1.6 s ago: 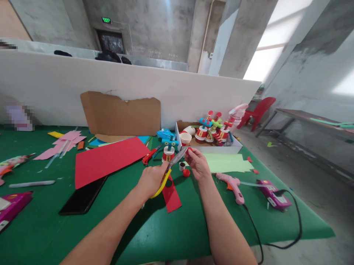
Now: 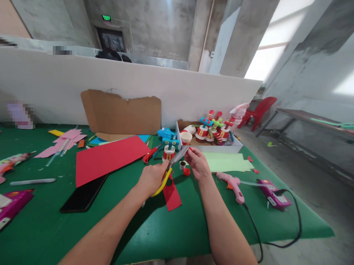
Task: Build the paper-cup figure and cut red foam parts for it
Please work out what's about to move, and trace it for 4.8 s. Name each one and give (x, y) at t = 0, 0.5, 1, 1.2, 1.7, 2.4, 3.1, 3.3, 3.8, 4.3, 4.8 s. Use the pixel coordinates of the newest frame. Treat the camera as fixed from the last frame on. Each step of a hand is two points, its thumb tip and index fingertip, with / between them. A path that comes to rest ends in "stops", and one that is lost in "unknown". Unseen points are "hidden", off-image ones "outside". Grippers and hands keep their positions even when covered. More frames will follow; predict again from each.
yellow-handled scissors: (170, 166) (170, 166) (170, 166) (167, 164) (161, 162) (157, 171) (164, 174) stops
small red foam piece: (189, 149) (189, 149) (189, 148) (189, 149) (179, 153) (180, 162) (183, 163) stops
left hand: (164, 172)/(167, 165) (164, 172)/(167, 166) (164, 172)/(167, 166) (164, 169)/(166, 162) (161, 167)/(161, 157) (156, 176)/(157, 165) (162, 181)/(164, 168) stops
right hand: (188, 150)/(188, 150) (187, 150)/(188, 150) (188, 149)/(188, 149) (189, 148)/(190, 149) (178, 152)/(180, 154) (180, 164)/(181, 163) stops

